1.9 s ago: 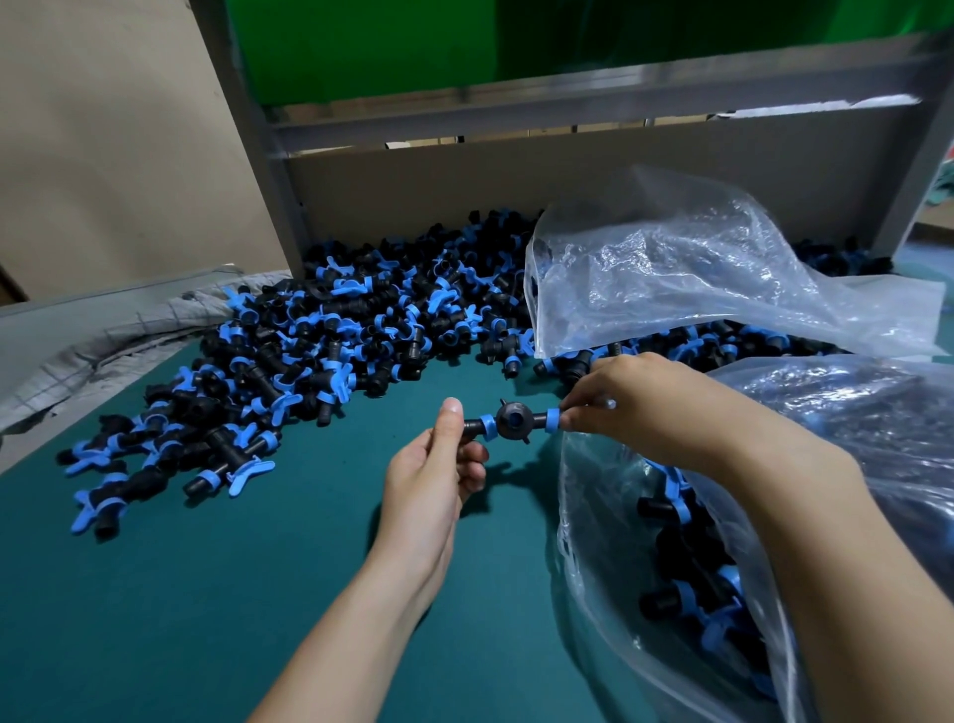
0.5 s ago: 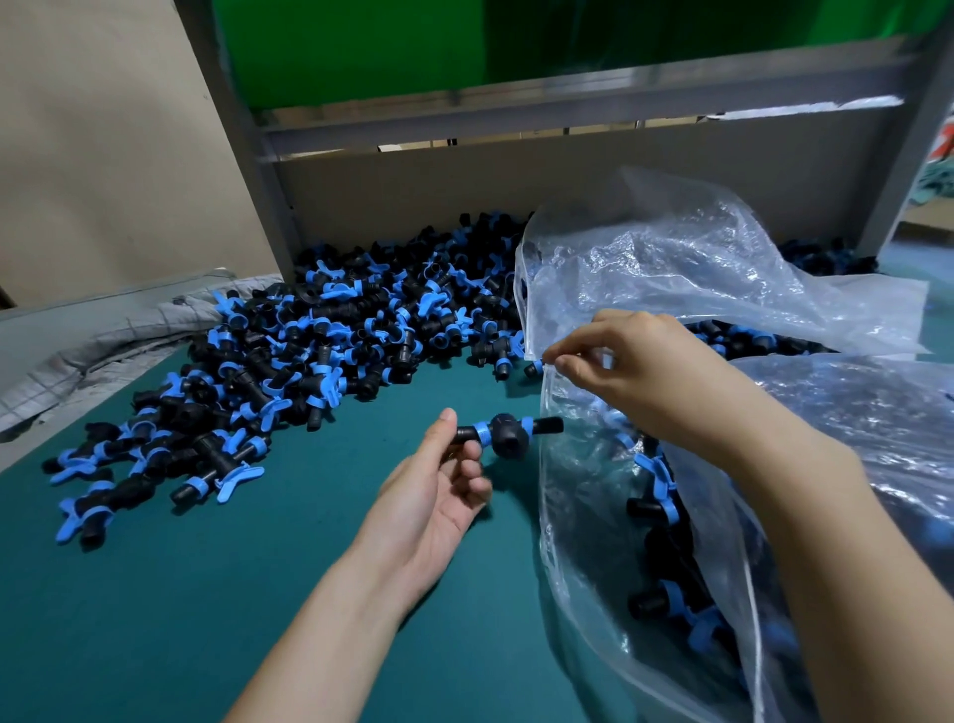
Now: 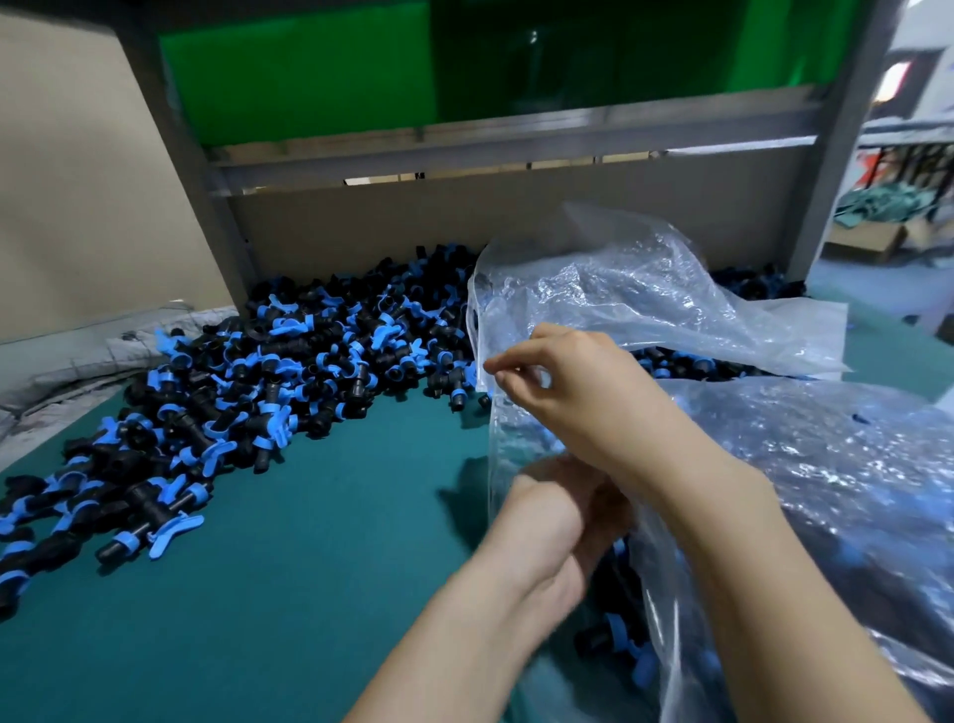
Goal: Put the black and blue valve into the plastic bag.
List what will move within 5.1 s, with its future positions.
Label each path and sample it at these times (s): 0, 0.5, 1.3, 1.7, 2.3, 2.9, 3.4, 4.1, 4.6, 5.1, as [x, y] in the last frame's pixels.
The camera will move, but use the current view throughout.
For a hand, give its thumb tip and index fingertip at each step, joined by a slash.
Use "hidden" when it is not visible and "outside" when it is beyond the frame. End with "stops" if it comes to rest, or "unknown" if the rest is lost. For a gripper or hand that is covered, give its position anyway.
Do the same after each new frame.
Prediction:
clear plastic bag of valves: [760, 522] [747, 507] [717, 519] [710, 519] [717, 528] [703, 527] [698, 531] [711, 525] [749, 531] [755, 524]
black and blue valve: hidden hidden hidden hidden [453, 436] [470, 448] [450, 467] [464, 430] hidden hidden
left hand: [623, 468]/[639, 458] [560, 462]/[563, 497] [262, 464]/[237, 446] [299, 468]/[262, 461] [416, 460]/[416, 443] [423, 470]/[425, 454] [437, 489]/[427, 478] [436, 464]/[450, 459] [588, 495]/[592, 469] [571, 491]/[588, 474]
right hand: [496, 369]/[475, 364] [496, 372]/[476, 369] [523, 421]/[520, 436] [526, 426]/[520, 432] [497, 431]/[503, 432] [498, 447]/[503, 438] [481, 455]/[497, 443] [520, 373]/[492, 372] [519, 347]/[483, 341] [517, 365]/[486, 360]

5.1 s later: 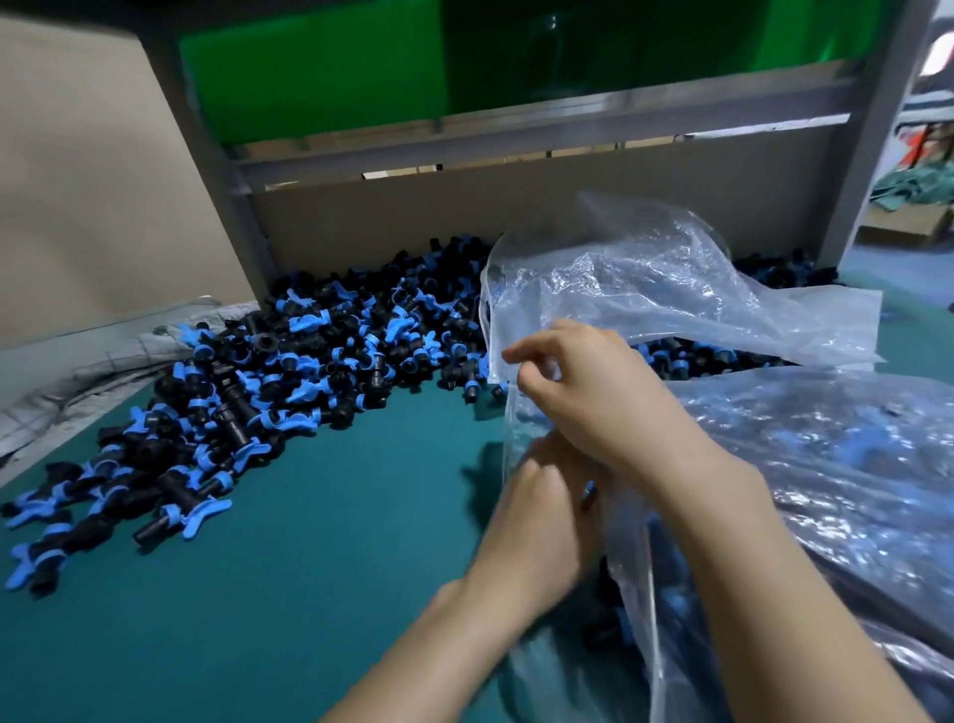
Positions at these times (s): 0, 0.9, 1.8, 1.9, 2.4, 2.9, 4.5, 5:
clear plastic bag of valves: [768, 522] [697, 532] [708, 528] [707, 528] [708, 527] [711, 525] [778, 522] [747, 523]
black and blue valve: [183, 501] [320, 525] [437, 478] [435, 479] [449, 456] [464, 461] hidden hidden
left hand: [578, 485]/[596, 469] [362, 515]/[330, 483] [395, 470]/[407, 465] [399, 474]/[410, 461] [419, 468]/[422, 460] [456, 487]/[438, 473] unknown
right hand: [523, 359]/[493, 353] [541, 414]/[526, 425] [533, 420]/[516, 429] [531, 421]/[520, 432] [506, 445]/[508, 428] [516, 456]/[514, 448] [520, 347]/[490, 325] [524, 382]/[499, 370]

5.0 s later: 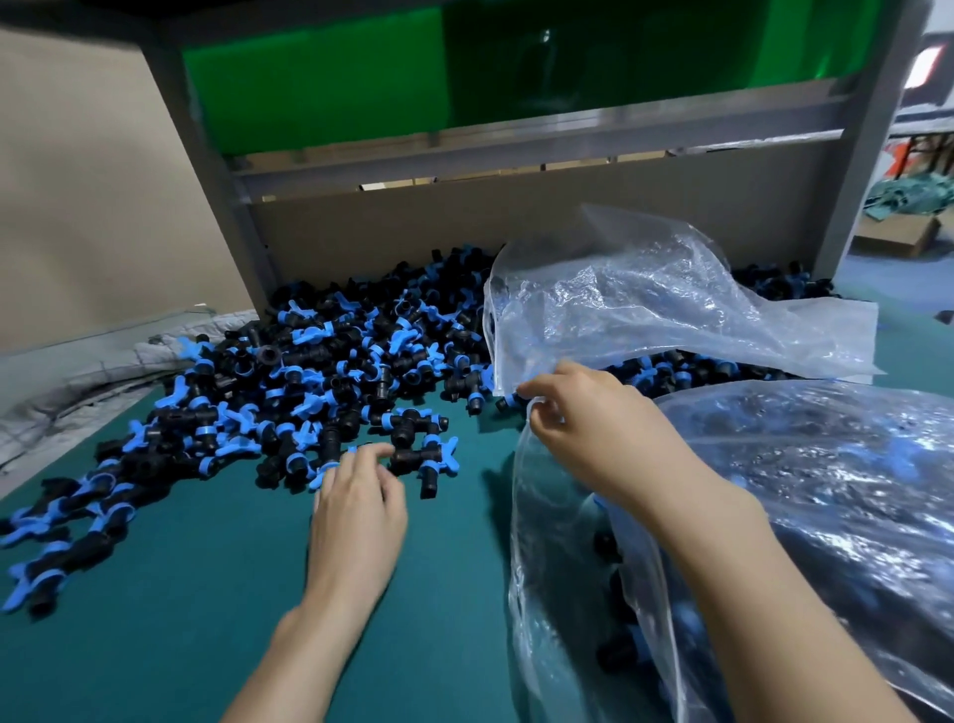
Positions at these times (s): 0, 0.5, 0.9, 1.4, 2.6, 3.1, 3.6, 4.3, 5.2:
clear plastic bag of valves: [760, 537] [742, 534] [746, 543] [741, 543] [738, 532] [772, 536] [773, 534] [759, 537] [749, 536]
black and blue valve: [422, 459] [438, 441] [483, 451] [488, 461] [472, 446] [589, 491] hidden hidden hidden
black and blue valve: [407, 423] [407, 423] [407, 423] [407, 423] [407, 423] [407, 423] [407, 423] [407, 423] [494, 418]
left hand: [387, 469]/[394, 456] [416, 465]/[415, 458] [444, 473]/[444, 456] [445, 477]/[446, 461] [434, 466]/[441, 450] [548, 504]/[547, 491] [643, 540]/[658, 523] [393, 435]/[375, 409] [457, 446]/[471, 453]
right hand: [535, 396]/[509, 383] [539, 415]/[521, 413] [514, 448]/[516, 442] [515, 454]/[519, 447] [505, 423]/[514, 434] [562, 342]/[526, 328] [561, 356]/[526, 343] [559, 404]/[532, 399] [546, 416]/[528, 411]

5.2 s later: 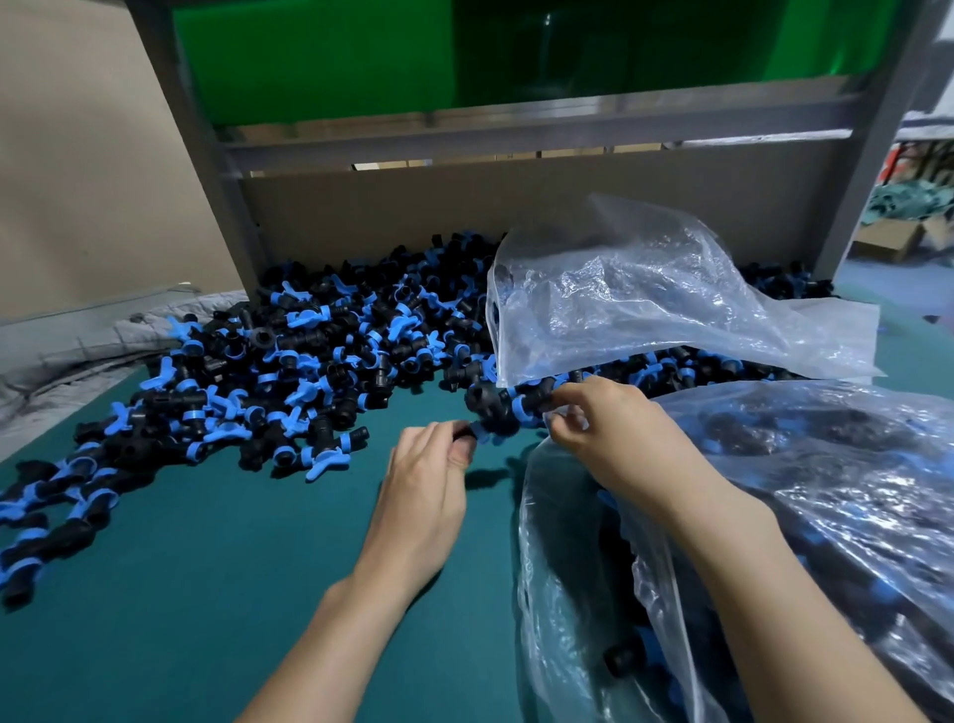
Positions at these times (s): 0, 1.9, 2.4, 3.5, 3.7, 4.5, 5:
clear plastic bag of valves: [760, 537] [788, 535] [737, 530] [736, 526] [733, 527] [741, 527] [781, 524]
black and blue valve: [324, 443] [324, 443] [324, 443] [492, 434] [502, 448] [486, 427] hidden
left hand: [462, 438]/[475, 445] [581, 486]/[603, 485] [297, 471]/[297, 423] [455, 463]/[455, 441] [456, 472]/[464, 450] [451, 451]/[457, 440] unknown
right hand: [554, 410]/[534, 404] [559, 371]/[528, 364] [573, 408]/[542, 407] [534, 435]/[534, 426] [535, 440]/[535, 433] [541, 386]/[529, 388] [549, 337]/[522, 330]

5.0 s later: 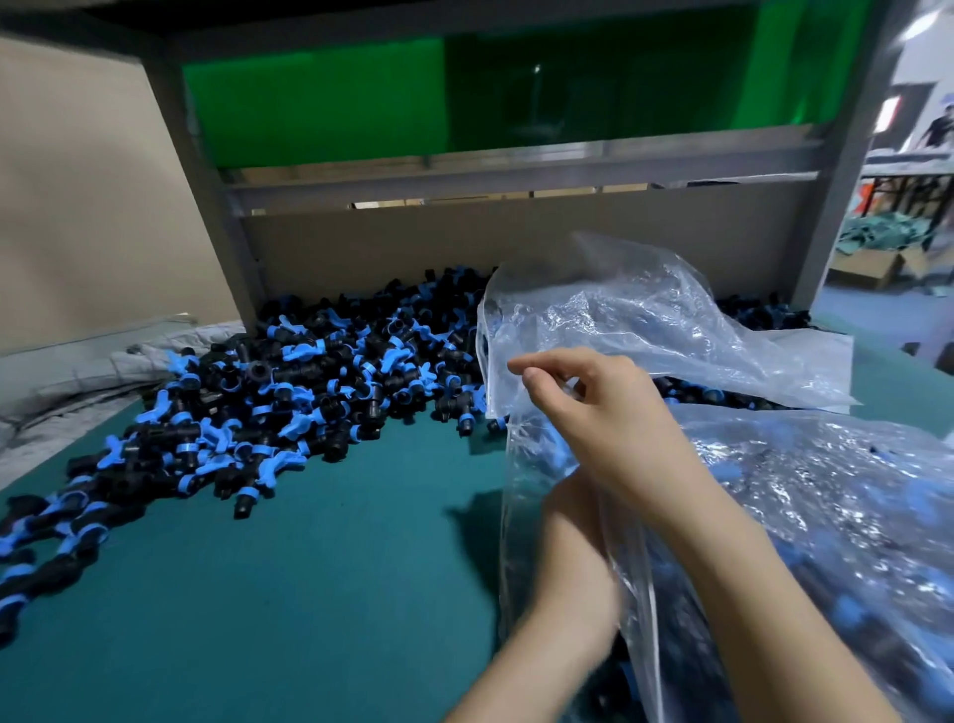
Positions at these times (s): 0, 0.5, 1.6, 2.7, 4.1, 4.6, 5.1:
clear plastic bag of valves: [753, 552] [738, 546] [723, 549] [717, 545] [734, 539] [720, 537] [722, 534]
black and blue valve: hidden hidden [408, 487] [489, 482] hidden hidden hidden
black and blue valve: hidden hidden hidden [366, 449] [366, 449] [367, 447] [435, 450]
right hand: [532, 371]/[506, 365] [540, 413]/[521, 415] [558, 444]/[536, 453] [535, 457]/[528, 455] [529, 390]/[511, 387] [546, 418]/[528, 424] [534, 426]/[522, 422]

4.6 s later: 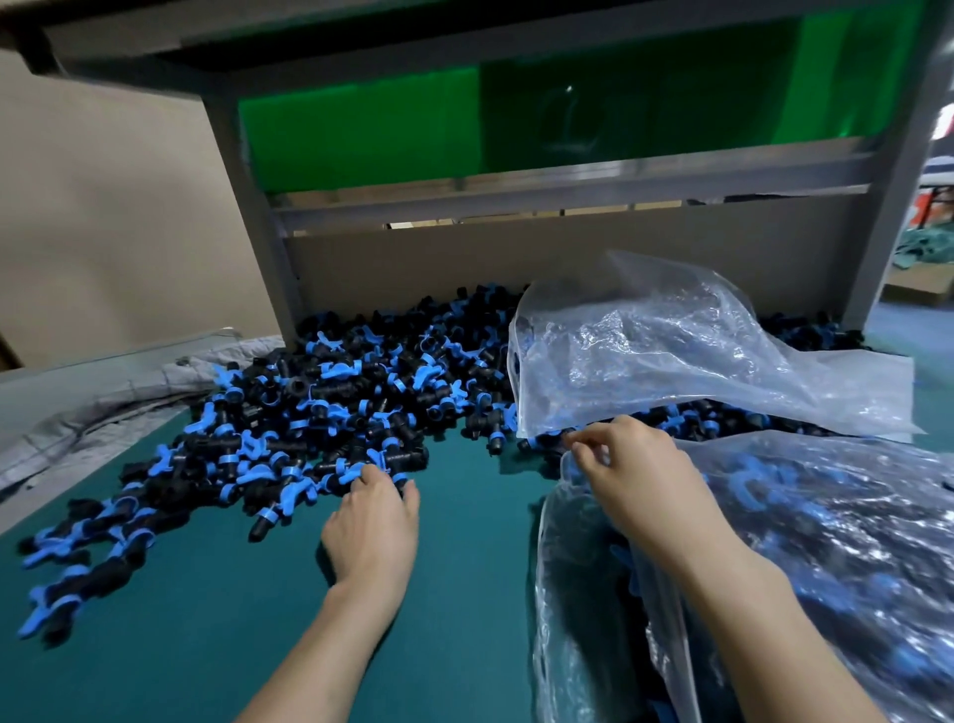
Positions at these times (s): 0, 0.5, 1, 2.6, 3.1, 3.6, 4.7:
clear plastic bag of valves: [768, 574] [770, 570] [769, 574] [771, 576] [813, 583] [771, 576] [772, 582]
black and blue valve: [400, 464] [467, 470] [470, 468] [488, 471] hidden hidden hidden
black and blue valve: [349, 474] [349, 474] [349, 474] [349, 474] [349, 474] [349, 474] [474, 460]
left hand: [409, 473]/[380, 485] [426, 483]/[438, 476] [431, 482]/[443, 479] [447, 487]/[459, 475] unknown
right hand: [579, 440]/[561, 445] [566, 448]/[554, 443] [562, 449]/[553, 444] [561, 423]/[546, 417] [557, 386]/[535, 375] [572, 409]/[549, 400] [571, 456]/[556, 449]

